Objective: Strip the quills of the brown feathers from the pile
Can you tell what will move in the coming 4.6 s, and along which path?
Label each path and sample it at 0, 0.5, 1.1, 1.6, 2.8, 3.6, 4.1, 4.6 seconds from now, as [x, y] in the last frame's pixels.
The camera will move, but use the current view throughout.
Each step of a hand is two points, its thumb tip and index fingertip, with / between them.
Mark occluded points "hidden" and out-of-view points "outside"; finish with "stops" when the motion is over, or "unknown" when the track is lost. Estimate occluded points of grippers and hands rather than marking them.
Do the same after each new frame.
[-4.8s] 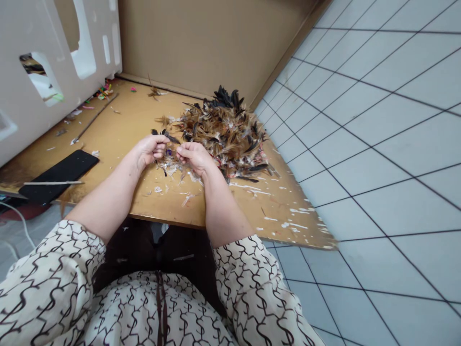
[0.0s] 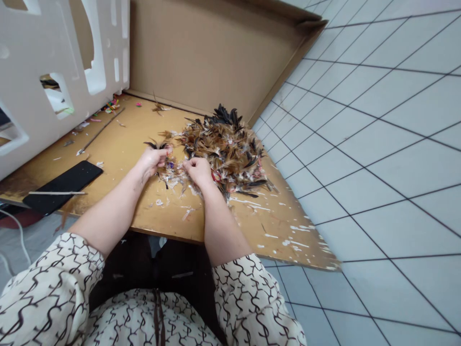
small bunch of dark feathers: [156, 146] [163, 150] [160, 148] [161, 149] [165, 153] [173, 156] [188, 151] [186, 152]
left hand: [173, 151]/[169, 149] [179, 158]/[174, 156] [177, 157]/[170, 154] [179, 158]/[173, 155] [178, 159]/[175, 156] [177, 172]/[180, 165] [185, 164]/[184, 160] [185, 158]/[185, 161]
right hand: [183, 164]/[184, 167] [177, 159]/[180, 161] [174, 169]/[175, 168] [174, 162]/[175, 158] [172, 165]/[174, 162] [170, 161]/[175, 162] [185, 151]/[190, 156] [182, 153]/[187, 158]

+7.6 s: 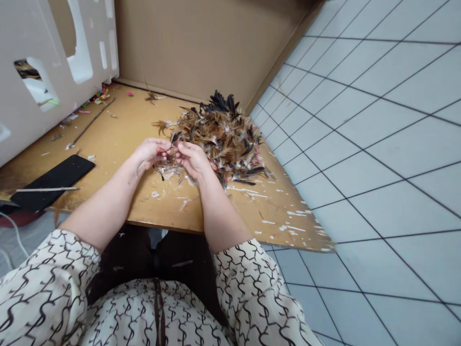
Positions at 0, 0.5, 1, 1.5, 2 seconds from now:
small bunch of dark feathers: [176, 138] [179, 141] [164, 148] [166, 148] [170, 131]
right hand: [173, 144]/[175, 146] [181, 136]/[184, 145] [163, 154]/[165, 147] [165, 153]/[168, 153] [175, 147]/[180, 147]

